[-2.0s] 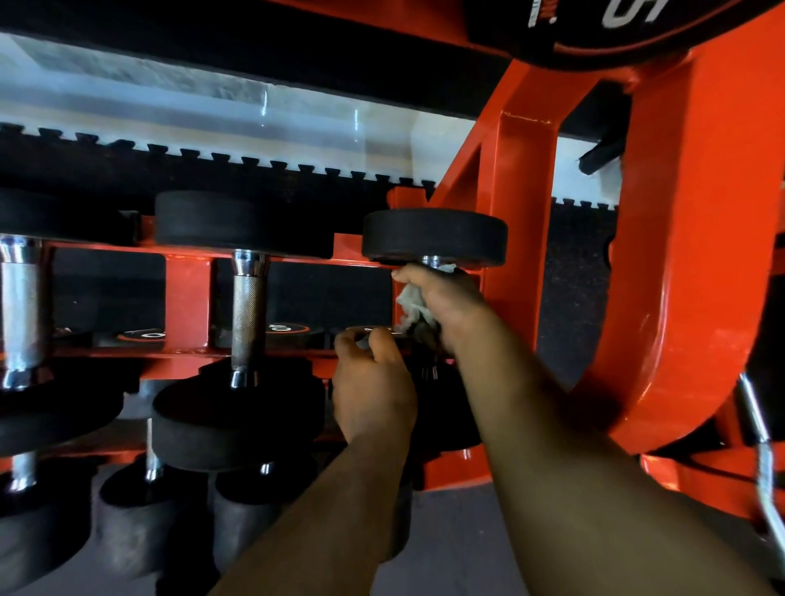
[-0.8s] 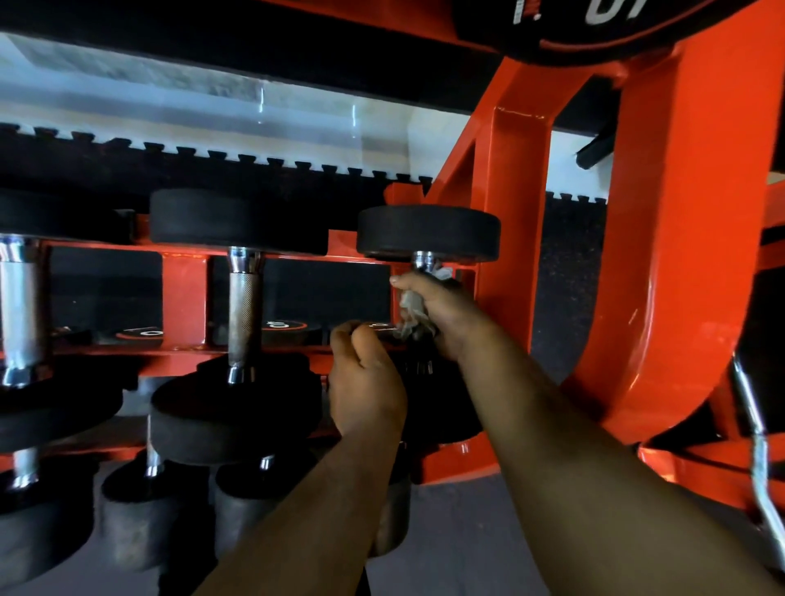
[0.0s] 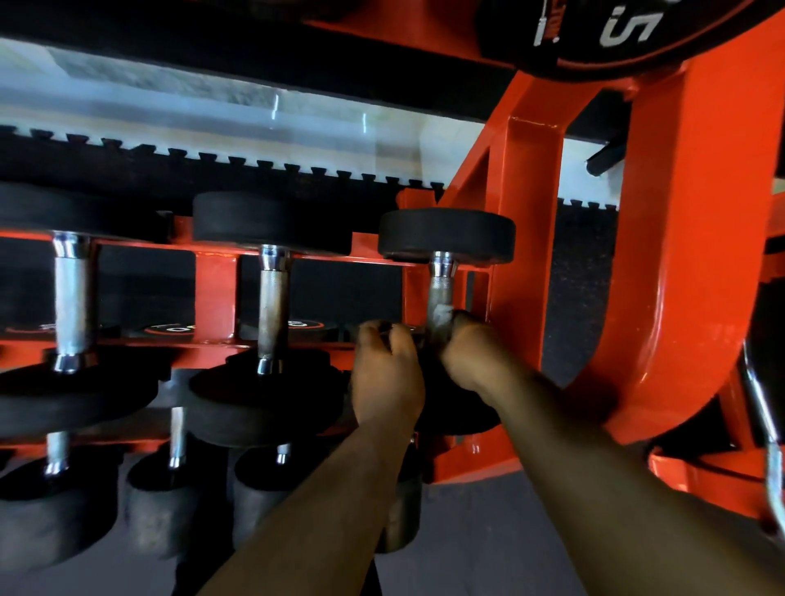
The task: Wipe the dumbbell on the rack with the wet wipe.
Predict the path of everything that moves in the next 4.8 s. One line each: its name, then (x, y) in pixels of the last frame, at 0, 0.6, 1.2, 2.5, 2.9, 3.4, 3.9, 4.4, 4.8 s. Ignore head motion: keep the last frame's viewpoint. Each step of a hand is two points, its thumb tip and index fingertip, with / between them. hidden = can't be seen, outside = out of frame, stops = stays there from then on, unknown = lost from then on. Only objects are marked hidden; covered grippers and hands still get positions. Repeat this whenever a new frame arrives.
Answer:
white wet wipe: (443, 320) (308, 317) (271, 327) (256, 292) (256, 291) (262, 300) (262, 303) (257, 315) (265, 327)
left hand: (392, 327)/(392, 321) (182, 361)/(213, 371) (156, 348)/(214, 354) (166, 343)/(209, 364) stops
right hand: (434, 333)/(430, 328) (300, 305)/(291, 308) (242, 316)/(243, 332) (233, 263)/(241, 279) (235, 266)/(240, 283) (238, 268)/(243, 275) (243, 270)/(253, 276) (232, 287)/(242, 292) (226, 340)/(244, 345)

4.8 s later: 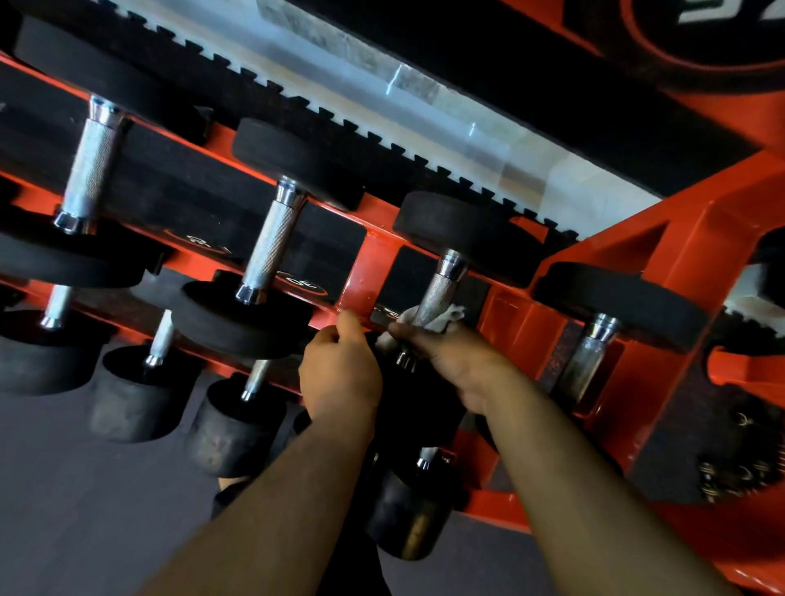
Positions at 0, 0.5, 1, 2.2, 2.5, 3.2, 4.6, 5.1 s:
white wet wipe: (420, 327) (464, 349) (474, 367) (463, 394) (466, 370) (416, 335) (442, 357) (260, 259)
left hand: (341, 310)/(366, 340) (345, 313)/(366, 341) (462, 385)/(461, 376) (432, 348)/(444, 339) (429, 359)/(434, 334) (373, 339)/(375, 312) (370, 351)/(376, 320) (168, 259)/(186, 269)
right hand: (385, 326)/(391, 334) (448, 354)/(442, 341) (466, 378)/(472, 350) (494, 388)/(482, 385) (543, 352)/(486, 328) (463, 374)/(410, 345) (426, 360)/(414, 369) (314, 302)/(261, 244)

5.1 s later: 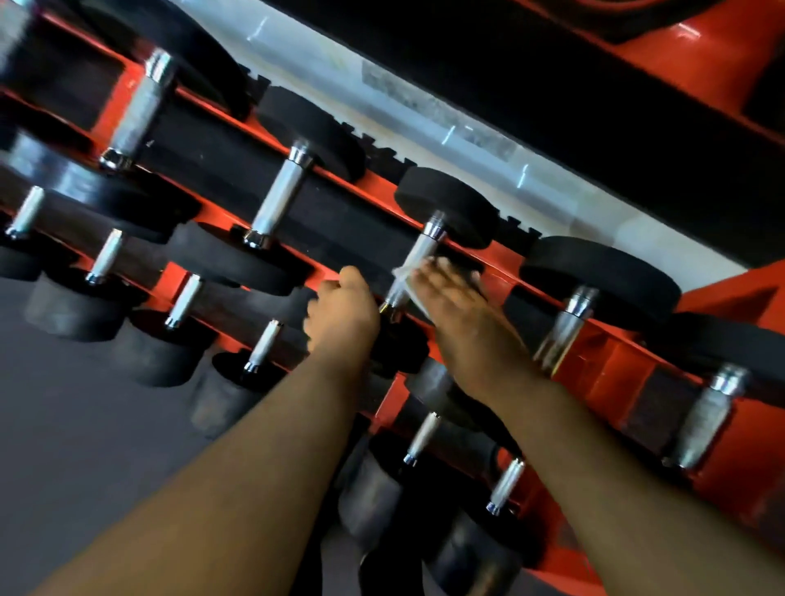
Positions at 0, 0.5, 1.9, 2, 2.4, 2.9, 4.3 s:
white wet wipe: (411, 283) (421, 247) (415, 257) (415, 249) (416, 254) (419, 264) (431, 287)
left hand: (335, 275)/(334, 286) (329, 269)/(347, 277) (334, 268)/(355, 283) stops
right hand: (452, 325)/(416, 270) (416, 297)/(389, 262) (434, 282)/(400, 257) (440, 293)/(404, 249) (439, 289)/(405, 252) (449, 288)/(400, 256) (438, 264)/(427, 264)

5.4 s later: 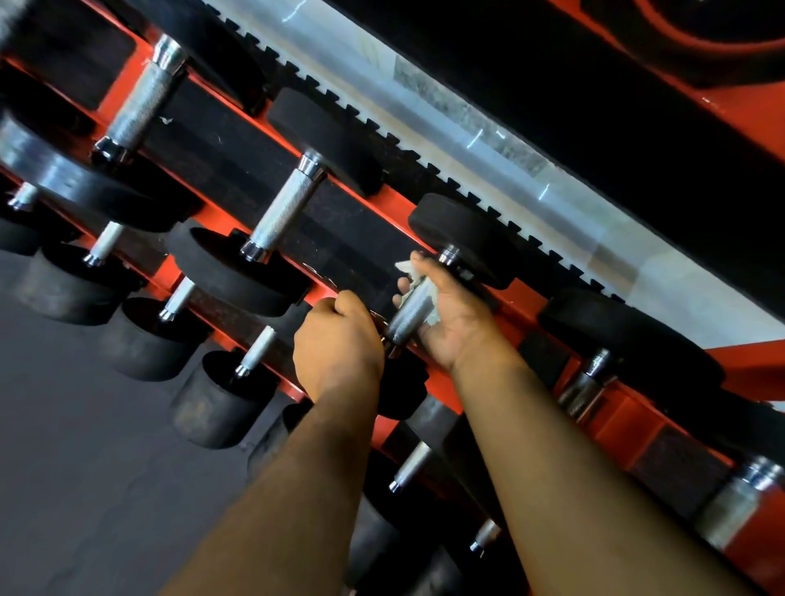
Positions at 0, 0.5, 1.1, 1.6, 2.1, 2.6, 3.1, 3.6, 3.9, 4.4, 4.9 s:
white wet wipe: (420, 290) (428, 282) (418, 297) (408, 314) (435, 352) (420, 330) (408, 327) (395, 325) (272, 228) hidden hidden
left hand: (333, 296)/(357, 312) (332, 297)/(357, 315) (332, 295)/(356, 316) (332, 298)/(356, 315) (331, 298)/(357, 318) (332, 298)/(351, 310) (332, 296)/(353, 310) (327, 312)/(334, 307) (154, 216)/(164, 221) (184, 200)/(212, 215) (182, 198)/(212, 217)
right hand: (407, 259)/(404, 269) (415, 254)/(409, 258) (409, 259)/(409, 271) (412, 277)/(383, 299) (419, 347)/(410, 354) (411, 326)/(401, 319) (389, 339)/(392, 336) (407, 326)/(394, 301) (287, 238)/(274, 210) (293, 259)/(272, 240) (276, 245)/(276, 241)

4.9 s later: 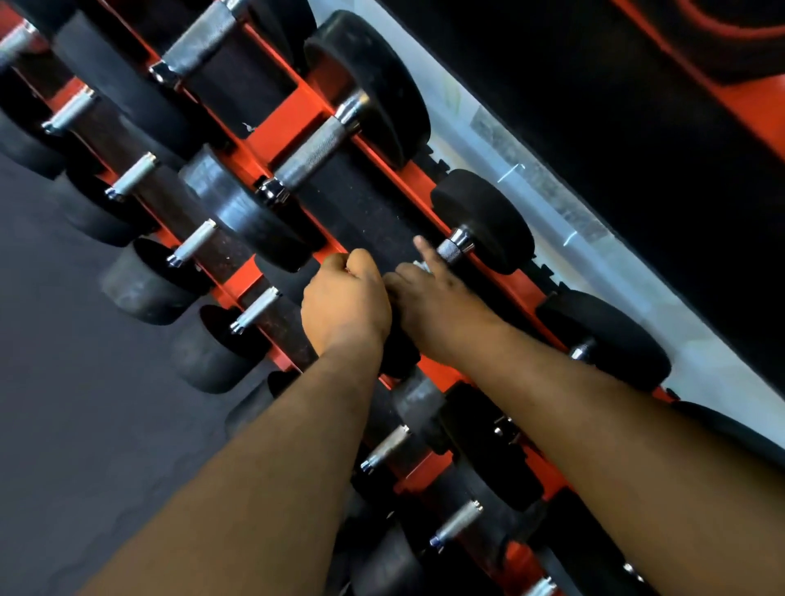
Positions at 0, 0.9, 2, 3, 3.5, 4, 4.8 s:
white wet wipe: hidden hidden (434, 290) (427, 250) (433, 257) (431, 264) (425, 276)
right hand: (410, 305)/(399, 295) (410, 283)/(405, 282) (415, 272)/(416, 266) (422, 212)/(419, 233) (427, 214)/(413, 237) (431, 219)/(413, 244) (430, 239)/(404, 266)

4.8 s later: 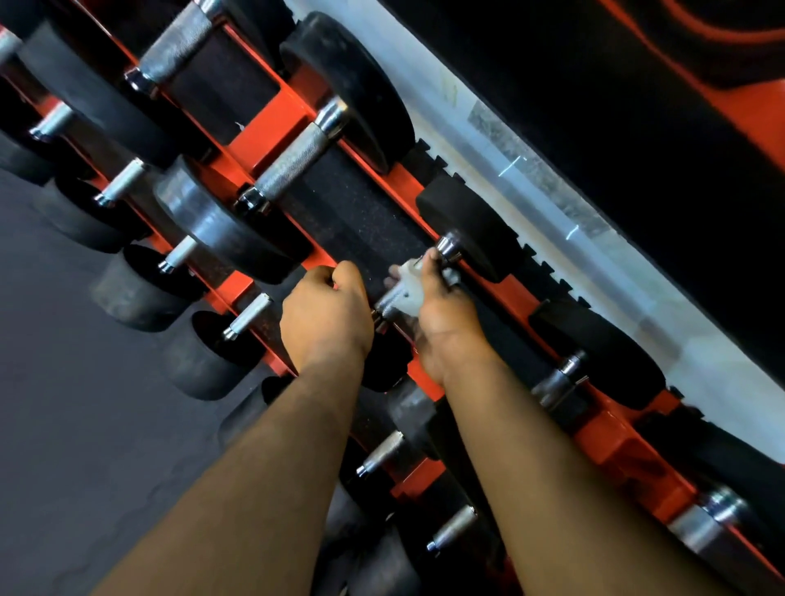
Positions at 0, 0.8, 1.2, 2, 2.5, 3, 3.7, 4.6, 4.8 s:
white wet wipe: (412, 286) (458, 549) hidden hidden hidden hidden hidden (315, 132) (236, 119)
left hand: (333, 268)/(349, 294) (471, 577)/(463, 587) unknown
right hand: (416, 249)/(391, 275) outside/(450, 437) unknown

